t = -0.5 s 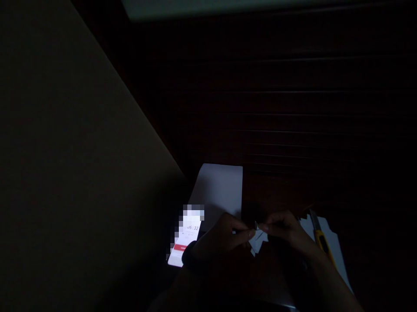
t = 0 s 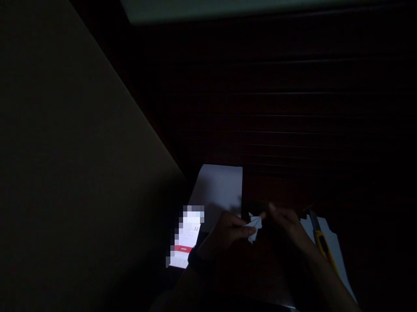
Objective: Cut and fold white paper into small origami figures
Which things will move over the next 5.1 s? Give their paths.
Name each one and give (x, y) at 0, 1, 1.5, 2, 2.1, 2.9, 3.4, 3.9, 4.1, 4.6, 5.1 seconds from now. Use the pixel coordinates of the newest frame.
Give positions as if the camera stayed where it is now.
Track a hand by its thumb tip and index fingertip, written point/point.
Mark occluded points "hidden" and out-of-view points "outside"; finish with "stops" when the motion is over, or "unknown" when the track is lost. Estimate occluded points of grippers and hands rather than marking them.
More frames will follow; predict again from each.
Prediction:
small folded white origami figure: (254, 226) (264, 221) (262, 209) (264, 207) (266, 206) (265, 214) (266, 215) (266, 214) stops
left hand: (255, 231)/(252, 241) (266, 227)/(264, 231) (257, 210)/(260, 219) (263, 213)/(266, 216) (262, 211)/(266, 213) (266, 220)/(267, 210) (267, 224)/(268, 213) (266, 222)/(266, 214) (268, 224)/(266, 214) (269, 219)/(260, 198) (269, 218)/(266, 208)

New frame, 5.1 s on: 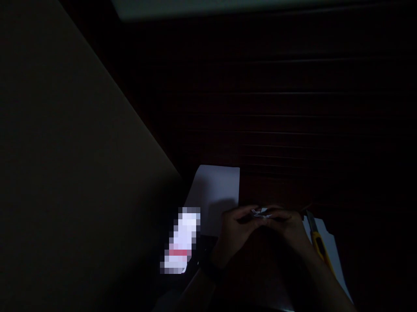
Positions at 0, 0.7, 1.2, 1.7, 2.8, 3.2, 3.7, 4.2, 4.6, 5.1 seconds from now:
small folded white origami figure: (260, 213) (261, 214) (260, 218) (260, 224) (262, 214) (259, 214) (260, 221) (258, 213) (249, 213) (252, 223)
left hand: (264, 220)/(261, 210) (260, 217)/(252, 205) (259, 219)/(257, 210) (264, 229)/(260, 228) (257, 214)/(261, 216) (254, 212)/(258, 210) (257, 220)/(261, 221) (252, 212)/(254, 213) (246, 206)/(246, 212) (249, 207)/(251, 213)
right hand: (263, 220)/(263, 219) (262, 218)/(271, 207) (261, 220)/(263, 209) (261, 228)/(262, 213) (259, 219)/(259, 206) (259, 216)/(260, 206) (262, 221)/(262, 213) (257, 220)/(258, 204) (258, 221)/(258, 205) (258, 221)/(257, 213)

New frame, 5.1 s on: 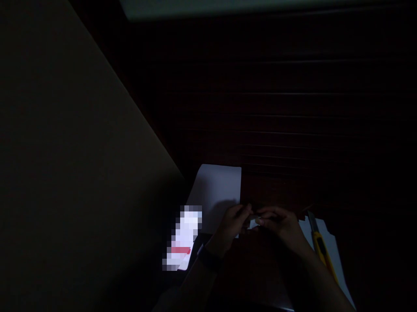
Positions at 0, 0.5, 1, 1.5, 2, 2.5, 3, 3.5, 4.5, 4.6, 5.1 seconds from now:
small folded white origami figure: (253, 222) (258, 210) (259, 210) (260, 213) (262, 218) stops
left hand: (251, 206)/(253, 212) (253, 210)/(250, 197) (260, 216)/(261, 206) (259, 215)/(260, 209) (261, 216)/(260, 215) (262, 216)/(261, 213) (260, 216)/(262, 211) (261, 216)/(263, 214) (258, 219)/(263, 219) stops
right hand: (260, 219)/(259, 212) (265, 210)/(264, 207) (271, 214)/(265, 204) (265, 217)/(261, 210) (265, 218)/(264, 214) (268, 216)/(266, 213) (267, 216)/(264, 213) (267, 219)/(264, 212) (268, 221)/(268, 220) stops

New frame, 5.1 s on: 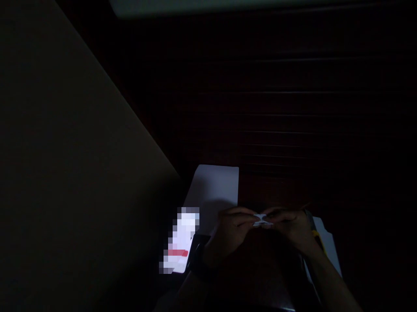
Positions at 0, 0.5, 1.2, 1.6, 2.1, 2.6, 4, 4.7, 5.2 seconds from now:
left hand: (256, 221)/(263, 221) (256, 219)/(262, 220) (257, 217)/(258, 217) (254, 218)/(258, 217) (257, 218)/(262, 216) (254, 215)/(261, 214) (265, 220)/(266, 212) (257, 212)/(265, 210) (267, 224)/(270, 214)
right hand: (266, 224)/(267, 223) (265, 223)/(266, 223) (262, 219)/(264, 219) (260, 219)/(264, 221) (262, 218)/(263, 216) (261, 216)/(262, 214) (265, 217)/(272, 212) (260, 217)/(262, 205) (261, 220)/(270, 214)

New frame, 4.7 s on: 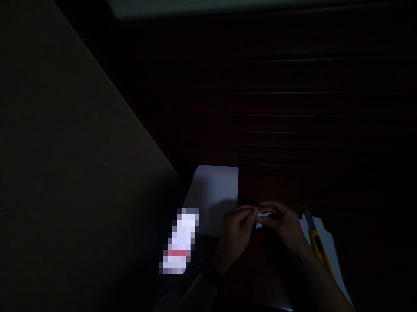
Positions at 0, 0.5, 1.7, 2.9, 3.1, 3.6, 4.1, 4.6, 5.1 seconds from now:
small folded white origami figure: (262, 218) (263, 219) (259, 224) (254, 220) (254, 220) (257, 214) (256, 217) (254, 212) (255, 217)
left hand: (256, 212)/(264, 210) (266, 224)/(269, 214) (260, 216)/(265, 216) (252, 211)/(250, 204) (251, 211)/(249, 203) (262, 224)/(253, 204) (258, 222)/(253, 211) (253, 213)/(250, 207) (252, 215)/(254, 211)
right hand: (259, 217)/(261, 205) (260, 220)/(269, 214) (257, 222)/(262, 210) (258, 215)/(260, 223) (258, 214)/(260, 224) (262, 212)/(264, 222) (257, 214)/(260, 221) (269, 206)/(261, 207) (262, 219)/(257, 212)

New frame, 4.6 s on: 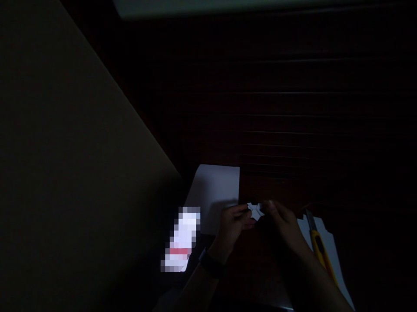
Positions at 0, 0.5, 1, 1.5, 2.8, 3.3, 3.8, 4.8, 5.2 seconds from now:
small folded white origami figure: (255, 211) (256, 216) (259, 215) (259, 219) (259, 219) (262, 217) (261, 225) stops
thin dark pen: (300, 237) (300, 237) (300, 237) (300, 237) (300, 237) hidden hidden (266, 212) (265, 211)
left hand: (254, 212)/(251, 206) (254, 214)/(255, 210) (260, 223)/(258, 211) (256, 227)/(257, 229) (257, 232)/(251, 233) (272, 238)/(273, 221) (284, 268)/(273, 235) (288, 275)/(277, 237) (289, 275)/(277, 238)
right hand: (270, 206)/(262, 206) (263, 218)/(258, 211) (266, 218)/(265, 216) (266, 221)/(269, 229) (262, 226)/(264, 233) (295, 220)/(300, 234) (298, 242)/(292, 232) (268, 218)/(265, 206) (262, 217)/(265, 205)

